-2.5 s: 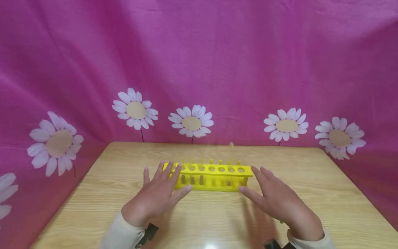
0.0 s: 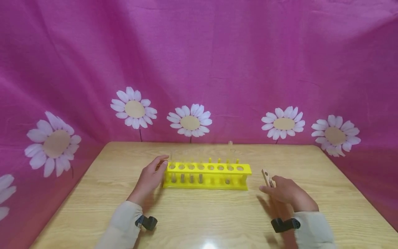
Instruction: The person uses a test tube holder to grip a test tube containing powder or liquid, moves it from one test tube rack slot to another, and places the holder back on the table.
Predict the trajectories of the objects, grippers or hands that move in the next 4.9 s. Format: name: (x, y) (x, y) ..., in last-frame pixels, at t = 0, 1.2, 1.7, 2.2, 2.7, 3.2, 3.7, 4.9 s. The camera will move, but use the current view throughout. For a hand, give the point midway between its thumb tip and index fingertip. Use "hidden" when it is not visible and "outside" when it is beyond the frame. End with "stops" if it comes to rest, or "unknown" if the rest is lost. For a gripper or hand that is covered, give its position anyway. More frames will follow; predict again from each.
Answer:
wooden test tube holder: (270, 185) (270, 184) (270, 184) (270, 183) (272, 182) (269, 172) (268, 157) (253, 158)
right hand: (265, 182) (270, 188) (272, 188) (275, 187) (276, 187) (271, 175) (270, 159) (255, 162)

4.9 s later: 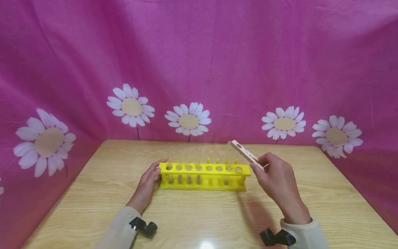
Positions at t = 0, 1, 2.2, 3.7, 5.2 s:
wooden test tube holder: (252, 160) (248, 161) (242, 169) stops
right hand: (255, 163) (251, 165) (246, 171) (248, 177) (246, 172)

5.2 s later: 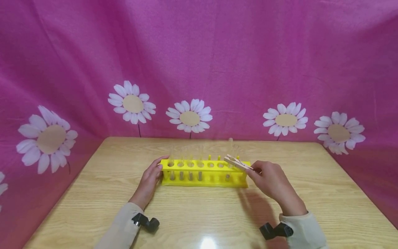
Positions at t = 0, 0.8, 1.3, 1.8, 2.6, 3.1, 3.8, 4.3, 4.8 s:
wooden test tube holder: (245, 167) (248, 161) (250, 160) (252, 158) (259, 155) (262, 156) (256, 160) (256, 162) (255, 164)
glass test tube with powder: (231, 162) (234, 154) (236, 153) (239, 150) (246, 147) (248, 148) (244, 151) (244, 156) (243, 159)
right hand: (247, 169) (251, 164) (253, 162) (255, 160) (262, 159) (265, 160) (259, 163) (259, 165) (259, 168)

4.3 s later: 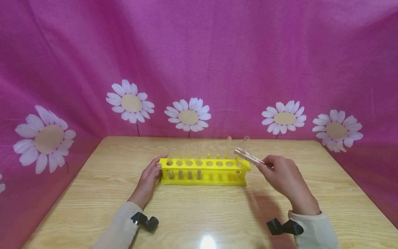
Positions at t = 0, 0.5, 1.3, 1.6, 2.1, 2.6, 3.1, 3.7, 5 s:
wooden test tube holder: (254, 160) (254, 163) (253, 167) (253, 167) (253, 168) (253, 168) (253, 168) (253, 168) (256, 159)
right hand: (258, 163) (258, 166) (256, 171) (256, 172) (256, 172) (255, 174) (255, 174) (255, 173) (258, 163)

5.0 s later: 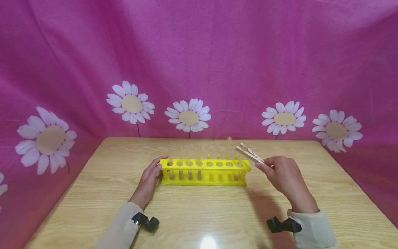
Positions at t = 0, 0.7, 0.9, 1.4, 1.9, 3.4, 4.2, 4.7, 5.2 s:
wooden test tube holder: (256, 159) (256, 156) (257, 155) (261, 152) (265, 153) (269, 164) (271, 176) (269, 178) hidden
right hand: (258, 163) (258, 159) (259, 158) (262, 157) (265, 157) (267, 164) (272, 179) (270, 181) unknown

